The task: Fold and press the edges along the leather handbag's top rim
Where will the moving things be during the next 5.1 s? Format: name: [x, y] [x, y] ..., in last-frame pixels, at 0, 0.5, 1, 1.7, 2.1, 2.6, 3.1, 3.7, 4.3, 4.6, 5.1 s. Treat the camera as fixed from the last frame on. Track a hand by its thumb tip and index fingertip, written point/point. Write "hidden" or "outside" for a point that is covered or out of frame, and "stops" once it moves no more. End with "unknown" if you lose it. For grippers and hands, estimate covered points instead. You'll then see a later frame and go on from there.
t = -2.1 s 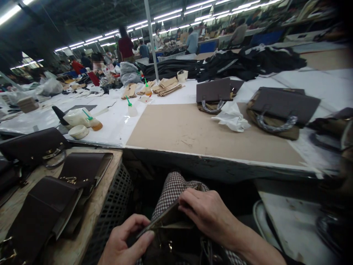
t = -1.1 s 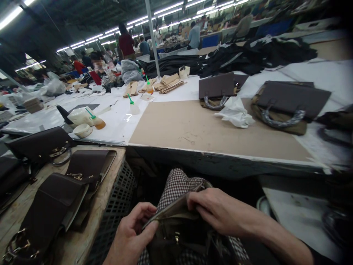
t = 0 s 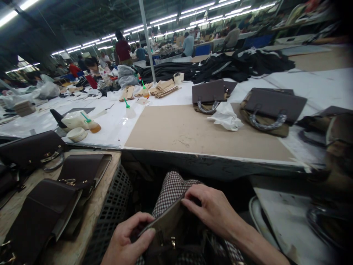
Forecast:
brown leather and olive fabric handbag: [178, 238] [175, 240] [175, 233] [180, 236] [180, 232] [180, 227] [176, 228] [206, 262] [204, 251] [208, 240] [202, 232]
left hand: [154, 229]/[155, 225] [152, 230]/[155, 228] [154, 219]/[155, 225] [169, 211]/[165, 219] [165, 210]/[160, 221] [169, 206]/[166, 210] [186, 203]/[192, 193] [164, 227]/[177, 224] [189, 222]/[192, 219] [195, 223]/[197, 224] [194, 225]/[197, 229]
right hand: [185, 199]/[187, 204] [181, 197]/[179, 192] [179, 195]/[176, 196] [182, 199]/[179, 202] [188, 200]/[182, 199] [187, 198]/[184, 200] [199, 218]/[192, 191] [258, 261]/[239, 208] [235, 245]/[235, 231] [240, 234]/[239, 227] [234, 228]/[228, 223]

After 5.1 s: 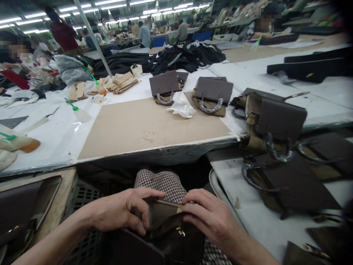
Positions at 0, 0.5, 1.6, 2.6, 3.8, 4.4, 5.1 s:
brown leather and olive fabric handbag: [159, 236] [161, 239] [164, 238] [155, 253] [159, 236] [158, 234] [160, 243]
left hand: [148, 234]/[152, 236] [149, 238]/[152, 235] [147, 232]/[146, 230] [142, 250]/[138, 243] [141, 220]/[133, 222] [144, 209]/[138, 211] [146, 212]/[141, 216]
right hand: [189, 214]/[183, 212] [189, 215]/[186, 220] [197, 217]/[190, 219] [183, 228]/[173, 223] [181, 214]/[176, 210] [180, 207]/[177, 210] [163, 218]/[162, 224]

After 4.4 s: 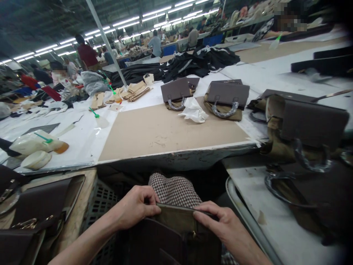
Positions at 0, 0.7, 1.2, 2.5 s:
brown leather and olive fabric handbag: [174, 237] [176, 245] [181, 230] outside
left hand: [160, 211]/[153, 212] [162, 213]/[157, 216] [165, 209]/[159, 198] outside
right hand: [195, 213]/[192, 216] [178, 221]/[177, 227] [184, 210]/[191, 219] outside

